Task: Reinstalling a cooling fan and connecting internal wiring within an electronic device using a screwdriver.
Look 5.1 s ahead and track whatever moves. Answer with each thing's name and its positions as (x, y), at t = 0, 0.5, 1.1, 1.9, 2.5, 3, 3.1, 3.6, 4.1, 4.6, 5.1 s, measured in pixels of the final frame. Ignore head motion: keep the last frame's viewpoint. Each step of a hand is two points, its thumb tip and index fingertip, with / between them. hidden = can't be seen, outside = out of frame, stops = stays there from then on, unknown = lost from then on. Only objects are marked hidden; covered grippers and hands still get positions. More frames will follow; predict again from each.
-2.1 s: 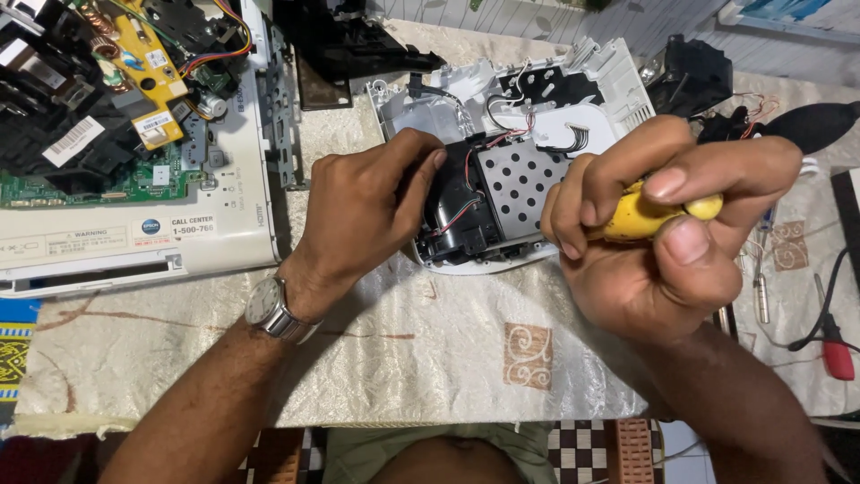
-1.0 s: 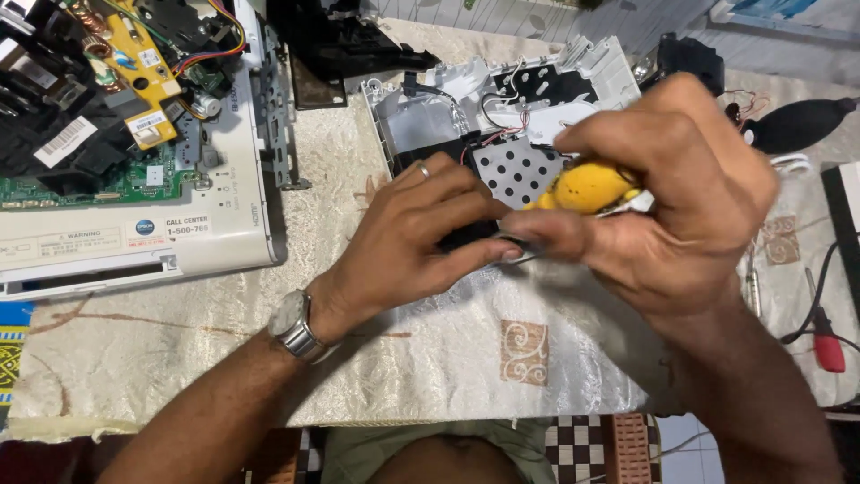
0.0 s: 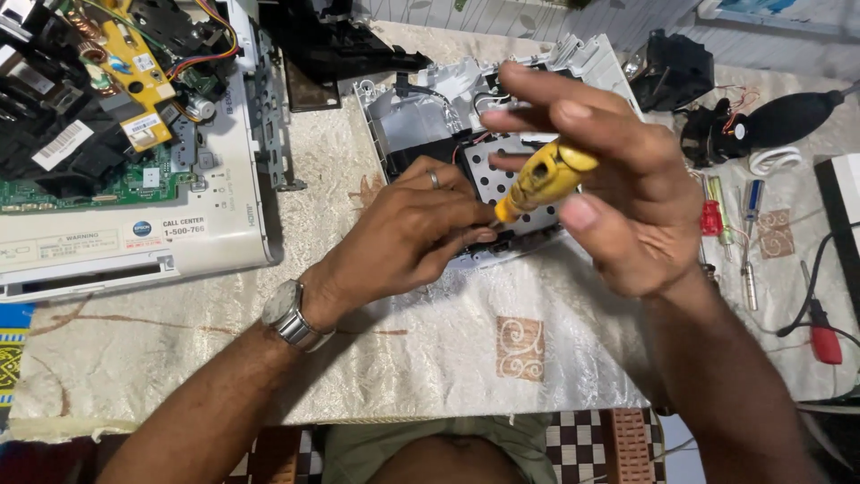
yellow-handled screwdriver: (535, 186) (532, 199) (543, 179) (705, 221) (676, 238) (680, 230) (674, 224) (687, 224) (628, 229) stops
white projector casing with fan and perforated metal plate: (500, 148) (500, 148) (500, 148) (500, 148) (502, 150) (505, 155) (503, 155) (497, 169) (494, 169) (507, 164) (514, 162)
left hand: (486, 238)/(497, 220) (490, 241)/(501, 222) (459, 179)/(484, 159) (468, 179)/(470, 152) (467, 272)/(461, 129) (458, 275)/(469, 142) (464, 278)/(465, 143) (466, 293)/(447, 171) (462, 300)/(448, 170) (475, 295)/(450, 174) (477, 284)/(448, 181)
right hand: (567, 213)/(561, 126) (548, 223)/(559, 177) (510, 207)/(537, 120) (715, 154)/(714, 149) (651, 182)/(651, 168) (656, 163)/(653, 153) (662, 149)/(650, 147) (721, 151)/(701, 153) (665, 170)/(652, 156) (699, 218)/(704, 205) (730, 205)/(718, 199)

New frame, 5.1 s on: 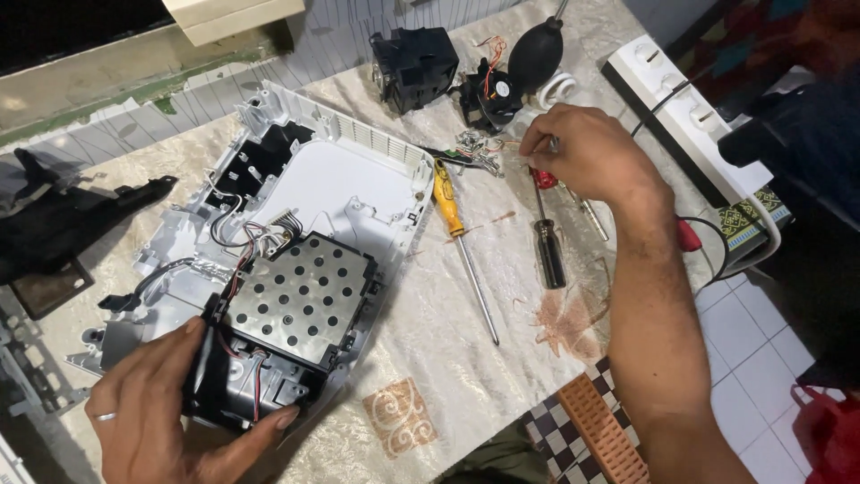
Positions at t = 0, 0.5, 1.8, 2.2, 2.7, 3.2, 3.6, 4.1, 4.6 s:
black tweezers: (454, 159) (454, 159) (454, 159) (454, 159) (452, 157) (449, 159) (452, 150) (465, 150) (479, 161)
left hand: (294, 406)/(195, 330) (293, 403)/(202, 330) (291, 389)/(219, 332) (285, 386)/(219, 332) (282, 389)/(219, 332) (282, 386)/(219, 333) (281, 380)/(220, 334) (278, 375)/(220, 333) (279, 383)/(220, 333)
right hand: (532, 161)/(523, 159) (524, 169)/(524, 166) (516, 158)/(513, 159) (503, 158)/(503, 157) (493, 180)/(484, 161) (474, 172)/(473, 164) (481, 170)/(478, 166) (501, 166)/(498, 164) (513, 177)/(509, 181)

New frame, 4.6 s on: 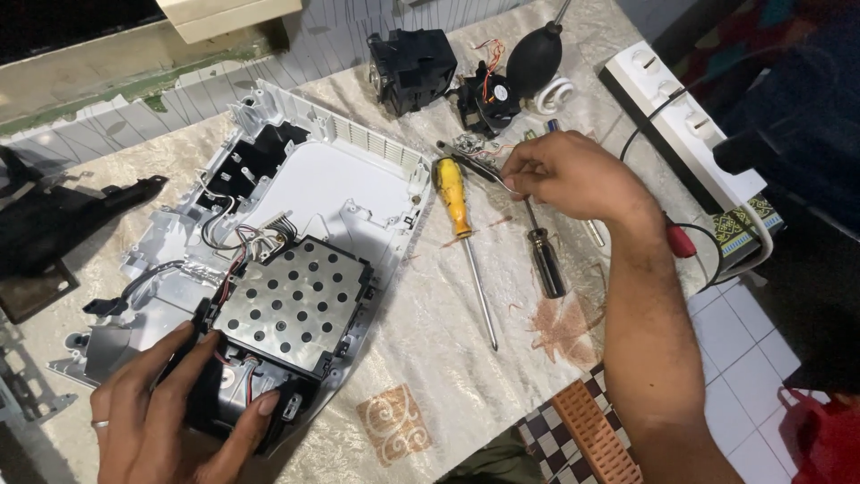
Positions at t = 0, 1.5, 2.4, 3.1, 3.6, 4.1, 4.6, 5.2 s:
white projector casing with fan and perforated metal plate: (274, 255) (274, 255) (274, 255) (274, 255) (274, 255) (255, 278) (271, 261) (271, 261)
small green circuit board with wires: hidden hidden (484, 135) (550, 55) (580, 94) (365, 303) (290, 366) (307, 374)
black tweezers: (476, 165) (460, 197) stops
left hand: (271, 391)/(210, 340) (273, 392)/(208, 342) (270, 390)/(210, 339) (267, 392)/(209, 340) (249, 400)/(196, 347) (158, 416)/(159, 405) (232, 419)/(221, 383) (263, 418)/(246, 400)
right hand: (510, 182)/(505, 186) (485, 157)/(485, 146) (489, 137)/(497, 132) (531, 84)/(548, 89) (586, 63)/(599, 81) (357, 278)/(348, 279) (266, 375)/(261, 376) (282, 354)/(245, 354)

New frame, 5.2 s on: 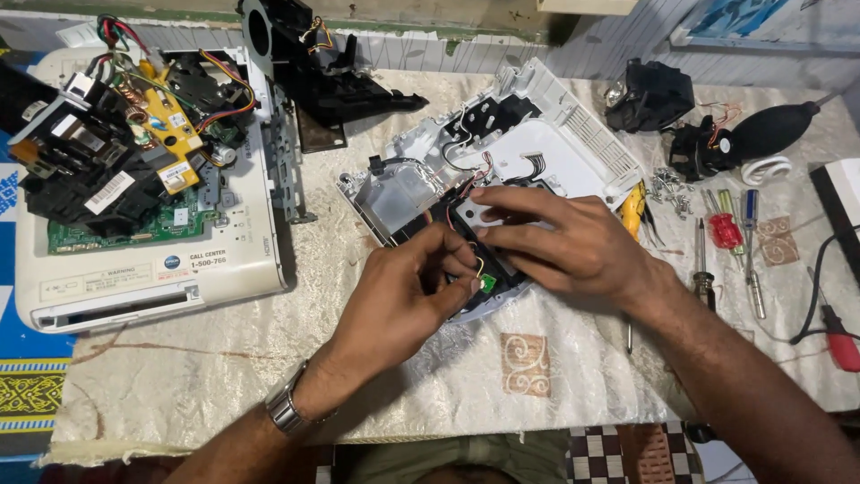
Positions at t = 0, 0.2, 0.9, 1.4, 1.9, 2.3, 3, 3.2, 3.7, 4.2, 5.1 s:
yellow-handled screwdriver: (632, 226) (632, 226) (632, 226) (632, 226) (632, 226) (640, 241) outside outside outside outside outside
left hand: (477, 285)/(471, 266) (478, 285)/(489, 278) (483, 287)/(491, 275) (484, 285)/(487, 270) (487, 281)/(493, 279) (490, 289)/(492, 281) (566, 274)/(562, 266) (631, 238)/(640, 247) (654, 168)/(695, 189) (657, 173)/(686, 194) (645, 159)/(669, 167)
right hand: (501, 250)/(488, 233) (511, 271)/(504, 260) (502, 291)/(496, 277) (499, 295)/(492, 279) (665, 181)/(667, 171) (617, 262)/(660, 283) (824, 176)/(815, 180) outside/(852, 128) outside/(850, 154) outside/(852, 153) outside/(845, 154)

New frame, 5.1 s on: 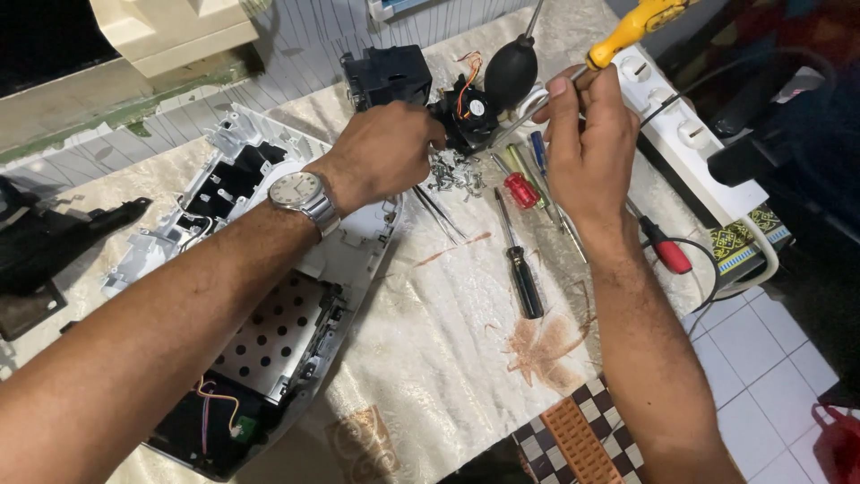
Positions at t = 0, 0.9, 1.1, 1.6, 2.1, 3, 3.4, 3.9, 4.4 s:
yellow-handled screwdriver: (602, 54) (590, 59) (590, 58) (582, 63) (580, 63) (602, 82) (447, 134) (114, 248) (122, 251)
small metal screw: hidden hidden hidden hidden hidden hidden (193, 340) (121, 405) (115, 396)
left hand: (408, 156)/(444, 149) (404, 155)/(439, 154) (399, 151)/(430, 147) (410, 146)/(415, 155) (409, 146)/(417, 150) (378, 169)/(356, 191) (194, 359)/(194, 341) (162, 396)/(123, 357) (143, 392)/(118, 343)
right hand: (561, 82)/(557, 92) (550, 86)/(548, 94) (552, 86)/(548, 94) (547, 91)/(543, 97) (544, 94)/(541, 99) (539, 114)/(532, 113) (401, 171)/(416, 141) (129, 319)/(107, 295) (130, 312)/(99, 296)

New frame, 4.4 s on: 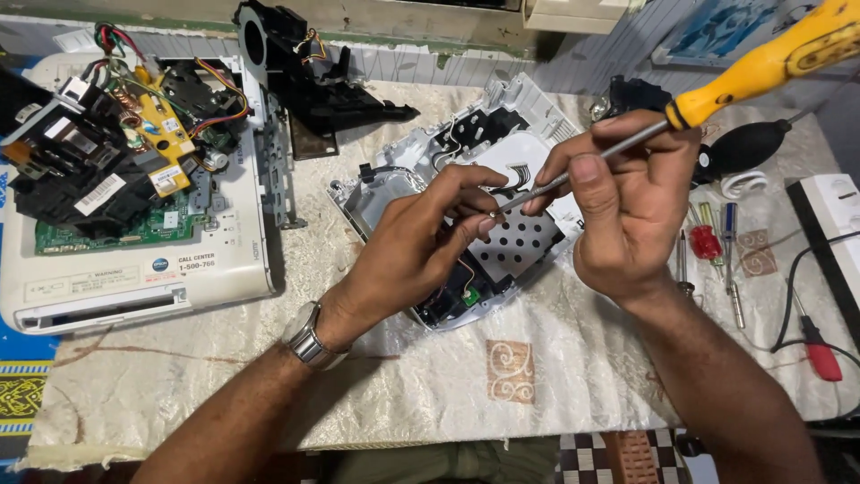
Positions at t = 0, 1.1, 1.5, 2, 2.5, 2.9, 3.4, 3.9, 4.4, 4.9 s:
yellow-handled screwdriver: (688, 110) (597, 133) (567, 151) (552, 165) (554, 169) (550, 179) (567, 208) (550, 239) (542, 222) (536, 201)
small metal screw: (497, 212) (482, 262) (480, 293) (475, 295) (476, 295) (476, 295) hidden hidden hidden hidden
left hand: (491, 223)/(499, 183) (466, 240)/(496, 171) (468, 296)/(498, 171) (465, 297)/(497, 183) (464, 295)/(499, 192) (466, 295)/(496, 195) (465, 297)/(500, 207) (465, 294)/(500, 216) (464, 296)/(499, 216) (471, 296)/(496, 246)
right hand: (588, 157)/(605, 135) (517, 208)/(528, 190) (502, 247)/(507, 232) (495, 259)/(498, 237) (495, 262)/(499, 240) (494, 273)/(496, 246) (491, 289)/(492, 239) (505, 295)/(477, 284) (495, 299)/(486, 282) (481, 290)/(487, 275)

